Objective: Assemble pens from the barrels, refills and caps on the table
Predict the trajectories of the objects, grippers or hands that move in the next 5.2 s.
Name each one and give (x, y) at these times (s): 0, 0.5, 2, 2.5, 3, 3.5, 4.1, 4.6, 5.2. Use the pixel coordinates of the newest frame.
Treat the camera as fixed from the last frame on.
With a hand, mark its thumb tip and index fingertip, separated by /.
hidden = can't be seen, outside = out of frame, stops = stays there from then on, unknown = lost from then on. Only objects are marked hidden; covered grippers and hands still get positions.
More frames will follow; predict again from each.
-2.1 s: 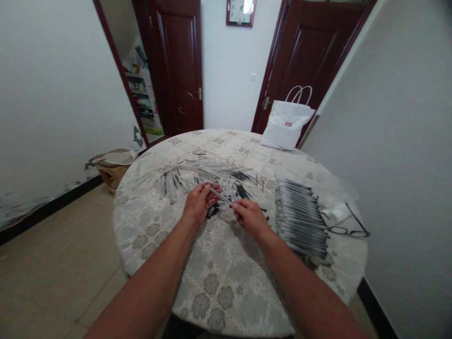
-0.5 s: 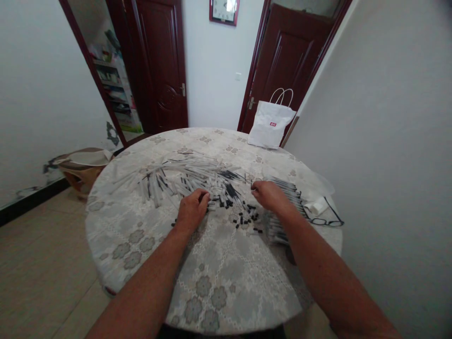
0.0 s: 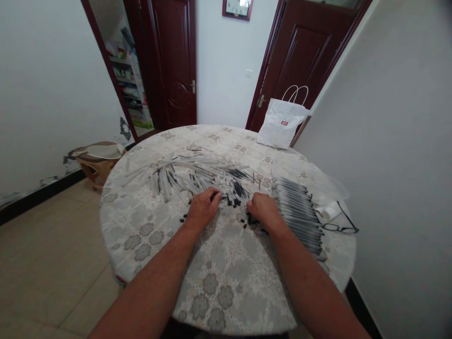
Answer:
translucent pen barrel: hidden hidden hidden (206, 190) (208, 188) (204, 186) (209, 190) (214, 199) (207, 191)
thin black ink refill: hidden hidden hidden (240, 194) (238, 187) (227, 194) (227, 195) hidden hidden
small black pen tip: (244, 226) (244, 226) (244, 226) (244, 226) (244, 226) (244, 226) (244, 226) (244, 226) (237, 239)
left hand: (221, 195)/(222, 196) (227, 198)/(227, 196) (216, 202)/(224, 197) (215, 199)/(220, 191) (216, 193)/(221, 184) (206, 183)/(202, 183) (214, 188)/(209, 188) (232, 202)/(227, 200) (211, 187)/(208, 188)
right hand: (252, 201)/(256, 203) (235, 201)/(234, 199) (242, 202)/(242, 202) (245, 198)/(241, 197) (247, 193)/(242, 189) (239, 201)/(235, 201) (238, 201)/(234, 200) (241, 202)/(232, 192) (240, 232)/(240, 230)

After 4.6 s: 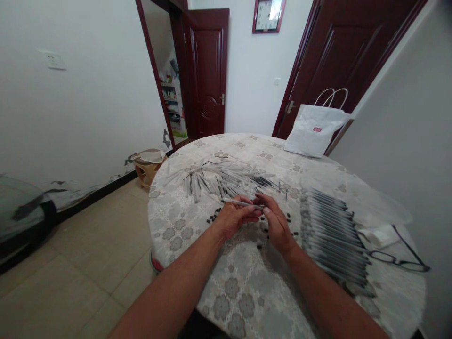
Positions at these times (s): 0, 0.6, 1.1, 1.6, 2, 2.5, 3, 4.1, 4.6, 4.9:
translucent pen barrel: (239, 202) (232, 195) (237, 196) (239, 197) stops
small black pen tip: (259, 247) (260, 245) (254, 207) (256, 201) (256, 200) (256, 202) (258, 204) hidden hidden hidden
left hand: (256, 208)/(251, 205) (237, 191)/(233, 192) (243, 195)/(238, 194) (247, 198)/(243, 196) (249, 198)/(245, 197) (250, 201)/(247, 200) (251, 203)/(248, 201) stops
right hand: (265, 209)/(257, 197) (264, 239)/(263, 238) (255, 211)/(254, 212) (256, 205)/(256, 201) (256, 205)/(256, 202) (256, 206)/(257, 203) (259, 204)/(258, 206) (261, 205)/(259, 217) (260, 206)/(258, 214) (260, 206)/(259, 220)

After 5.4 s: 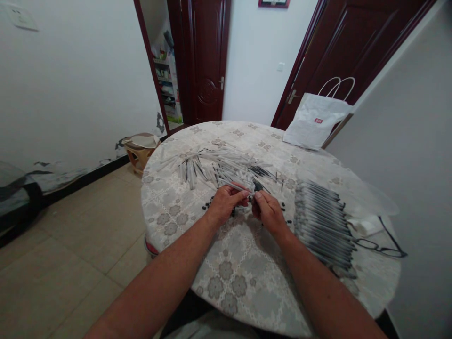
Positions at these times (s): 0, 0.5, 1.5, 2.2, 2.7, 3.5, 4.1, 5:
translucent pen barrel: (237, 188) (239, 187) hidden (226, 177) (224, 177) (233, 183) (236, 186) (321, 186)
clear pen cap: hidden hidden (258, 190) (269, 188) (267, 189) (245, 193) (247, 197) hidden
left hand: (250, 193)/(247, 192) (251, 193)/(248, 193) (241, 204)/(244, 201) (231, 178)/(233, 175) (229, 177)/(229, 175) (225, 173)/(224, 171) (231, 175)/(230, 173) (237, 183)/(236, 185)
right hand: (257, 194)/(255, 207) (254, 196)/(251, 202) (260, 193)/(258, 190) (272, 189)/(267, 190) (270, 191)/(266, 193) (245, 201)/(242, 196) (246, 195)/(243, 200) (328, 189)/(323, 189)

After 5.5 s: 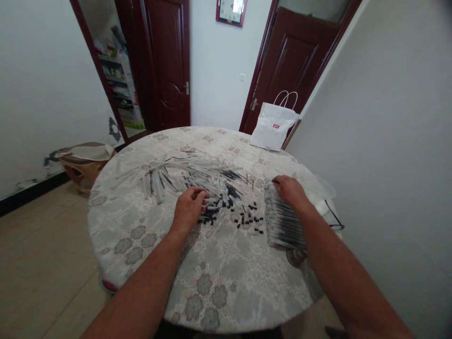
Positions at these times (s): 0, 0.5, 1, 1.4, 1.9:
thin black ink refill: hidden hidden hidden (241, 193) (244, 183)
left hand: (206, 192)/(206, 192) (203, 201)/(206, 196) (212, 210)/(214, 207) (199, 203)/(204, 197) (205, 192)/(205, 185)
right hand: (275, 184)/(273, 183) (243, 202)/(243, 202) (244, 201)/(246, 204) (244, 197)/(245, 199) (248, 187)/(247, 186)

